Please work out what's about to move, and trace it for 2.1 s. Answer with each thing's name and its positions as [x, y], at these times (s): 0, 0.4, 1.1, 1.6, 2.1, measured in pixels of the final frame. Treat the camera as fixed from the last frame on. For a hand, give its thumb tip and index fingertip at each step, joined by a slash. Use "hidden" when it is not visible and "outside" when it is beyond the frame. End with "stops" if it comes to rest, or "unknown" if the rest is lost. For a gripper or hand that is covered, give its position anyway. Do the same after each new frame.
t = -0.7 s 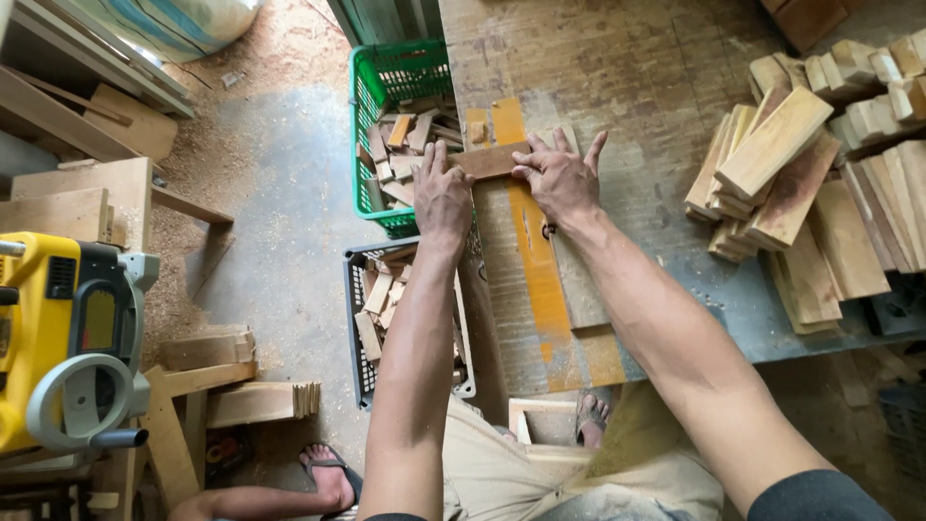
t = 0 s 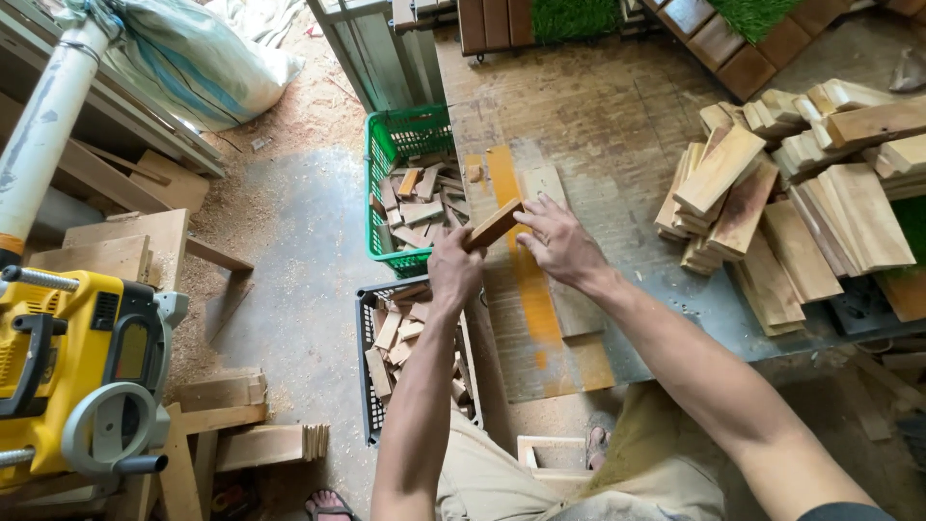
small dark brown wooden slat: [493, 226] [498, 280] [493, 319] [484, 261] [490, 226]
left hand: [484, 252]/[476, 234] [513, 302]/[502, 293] [490, 336]/[471, 320] [481, 276]/[461, 263] [483, 239]/[465, 226]
right hand: [519, 238]/[510, 215] [505, 334]/[502, 289] [516, 329]/[524, 308] [505, 264]/[511, 254] [508, 234]/[506, 217]

